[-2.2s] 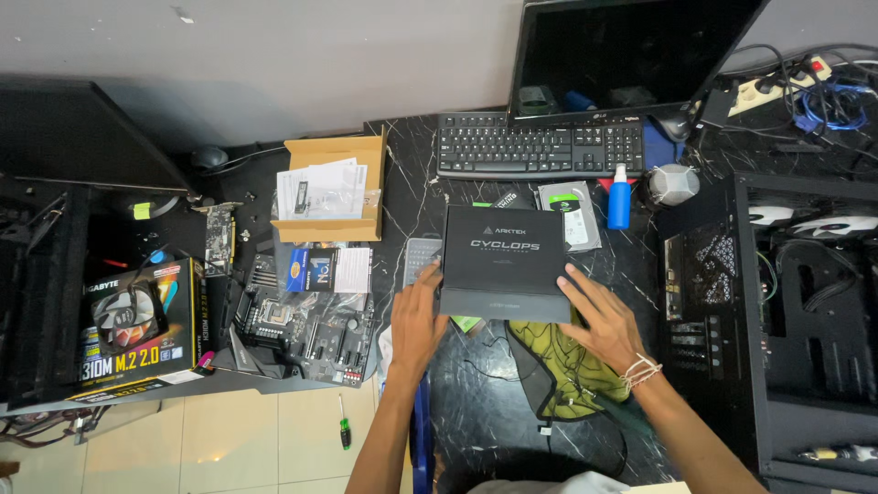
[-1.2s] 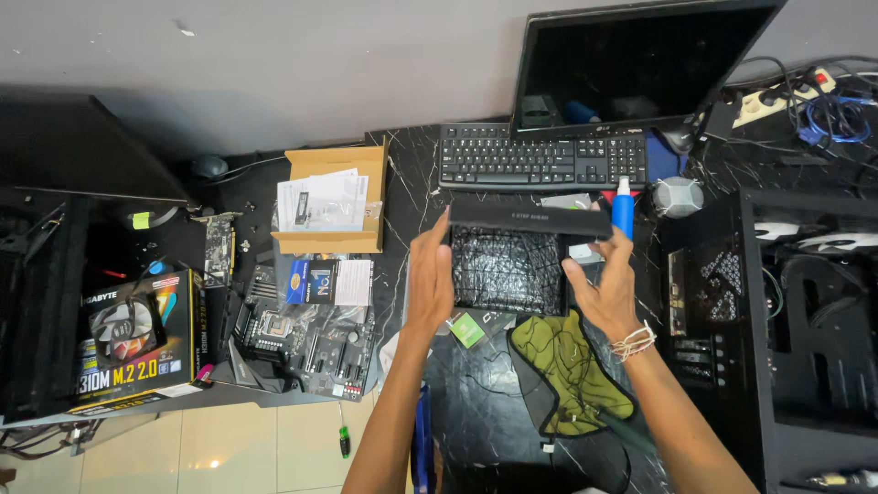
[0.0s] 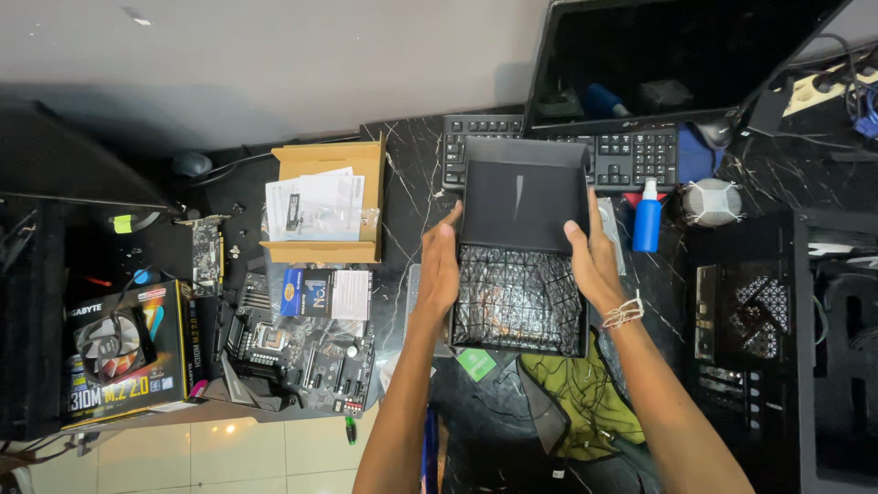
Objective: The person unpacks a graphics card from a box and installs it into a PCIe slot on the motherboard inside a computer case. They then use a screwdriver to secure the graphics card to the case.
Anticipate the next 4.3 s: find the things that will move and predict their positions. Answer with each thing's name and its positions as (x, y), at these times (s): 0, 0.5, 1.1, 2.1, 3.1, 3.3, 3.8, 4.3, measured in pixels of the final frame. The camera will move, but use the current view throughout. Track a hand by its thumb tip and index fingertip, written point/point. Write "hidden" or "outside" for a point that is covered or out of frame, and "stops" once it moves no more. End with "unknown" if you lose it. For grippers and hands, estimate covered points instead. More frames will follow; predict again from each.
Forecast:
grid-patterned anti-static bag: (519, 298) (519, 298) (524, 297) (523, 344) (513, 332) (521, 334) (544, 356) (520, 327)
small graphics card with black fan: hidden hidden hidden (529, 305) (548, 316) (573, 322) (622, 322) (598, 332)
left hand: (442, 227)/(459, 205) (475, 256)/(460, 228) (557, 303)/(548, 304) (531, 413)/(500, 347) (489, 392)/(470, 380) (497, 390)/(477, 365) (549, 394)/(520, 337) (564, 401)/(549, 351)
right hand: (567, 224)/(592, 183) (584, 254)/(617, 223) (595, 305)/(594, 302) (536, 339)/(522, 293) (559, 346)/(554, 292) (586, 351)/(583, 299) (656, 347)/(639, 298) (632, 355)/(590, 347)

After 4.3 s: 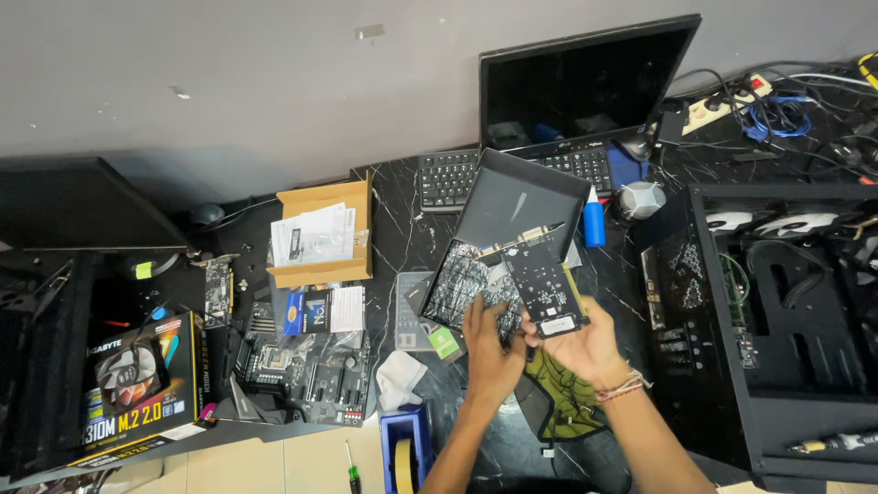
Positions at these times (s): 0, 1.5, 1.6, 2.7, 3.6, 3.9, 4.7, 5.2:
grid-patterned anti-static bag: (487, 299) (506, 304) stops
small graphics card with black fan: (542, 283) (853, 334) (855, 323) (783, 318) (769, 325) (777, 320) (741, 327) (724, 332)
left hand: (523, 343)/(507, 306) (863, 350)/(860, 314) (856, 333)/(842, 288) (740, 278)/(711, 274) (787, 326)/(780, 321) (752, 354)/(742, 352) (787, 375)/(747, 353) (767, 373)/(744, 359)
right hand: (569, 296)/(538, 297) (873, 335)/outside outside (816, 334)/(816, 323) (811, 340)/(804, 325) (812, 337)/(809, 324) (768, 337)/(768, 324) (754, 344)/(744, 328)

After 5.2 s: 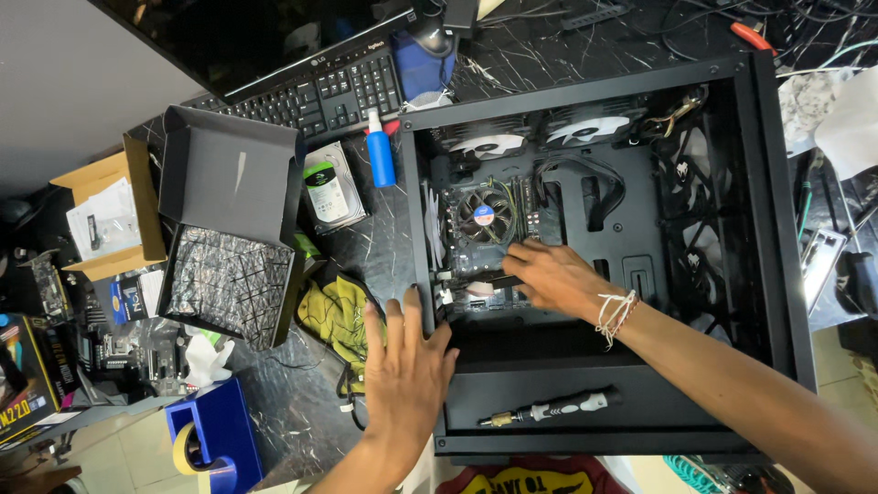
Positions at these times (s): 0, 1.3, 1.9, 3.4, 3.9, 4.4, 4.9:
left hand: (455, 354)/(435, 340) (405, 300)/(400, 282) (423, 301)/(423, 287) (423, 305)/(417, 286) (423, 299)/(418, 286) (423, 308)/(422, 297) (429, 315)/(423, 301)
right hand: (521, 290)/(510, 273) (507, 294)/(491, 272) (501, 293)/(500, 278) (508, 291)/(494, 272) (519, 288)/(498, 278) (526, 301)/(502, 285) (525, 300)/(499, 283)

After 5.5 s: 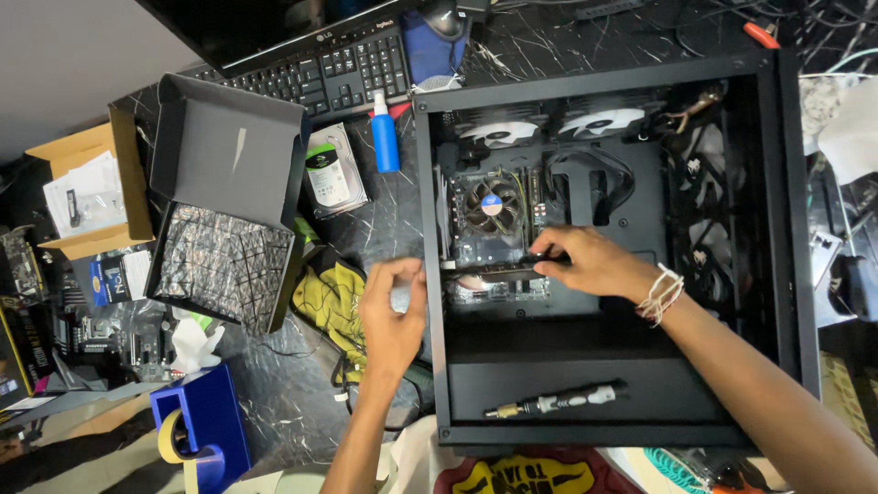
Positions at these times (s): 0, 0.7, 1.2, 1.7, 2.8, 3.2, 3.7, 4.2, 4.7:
small graphics card with black fan: (499, 266) (516, 272) (511, 269) stops
left hand: (419, 274)/(420, 266) (484, 267)/(493, 277) (479, 265)/(490, 270) (481, 278)/(487, 266) (479, 281)/(486, 256) (480, 277)/(486, 250) (484, 283)/(488, 251) (481, 280)/(489, 251) (483, 283)/(485, 260)
right hand: (539, 270)/(537, 252) (554, 269)/(543, 271) (558, 268)/(539, 265) (535, 273)/(541, 266) (544, 273)/(541, 266) (538, 278)/(537, 267) (539, 280)/(546, 262) stops

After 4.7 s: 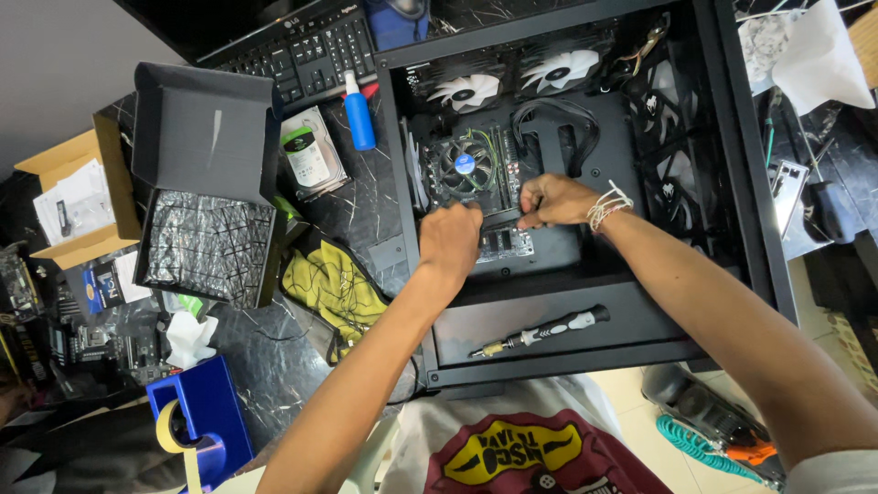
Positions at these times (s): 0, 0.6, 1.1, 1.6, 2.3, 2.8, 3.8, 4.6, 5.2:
left hand: (466, 242)/(466, 219) (467, 240)/(467, 220) (459, 237)/(466, 240) (464, 237)/(470, 239) (490, 259)/(465, 234) (499, 262)/(462, 232) (449, 200)/(441, 199) (448, 203)/(447, 225) (450, 211)/(444, 218)
right hand: (518, 230)/(525, 214) (517, 229)/(523, 215) (521, 231)/(523, 214) (511, 235)/(519, 218) (514, 227)/(517, 219) (514, 227)/(511, 216) (517, 243)/(520, 228) (520, 240)/(518, 231) (519, 247)/(522, 242)

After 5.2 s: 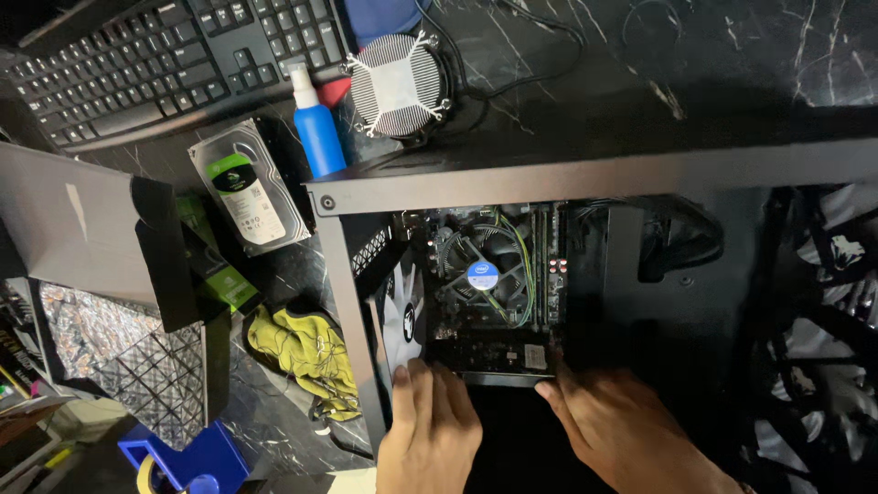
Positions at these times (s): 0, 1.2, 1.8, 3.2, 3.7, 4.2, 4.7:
left hand: (445, 389)/(437, 374) (509, 433)/(456, 379) (504, 429)/(461, 376) (504, 399)/(496, 409) (508, 398)/(498, 400) (496, 402)/(496, 398) (502, 392)/(489, 395)
right hand: (543, 396)/(549, 361) (541, 384)/(551, 352) (539, 390)/(571, 396) (543, 378)/(576, 391) (541, 380)/(569, 395) (544, 385)/(562, 372) (534, 385)/(574, 401)

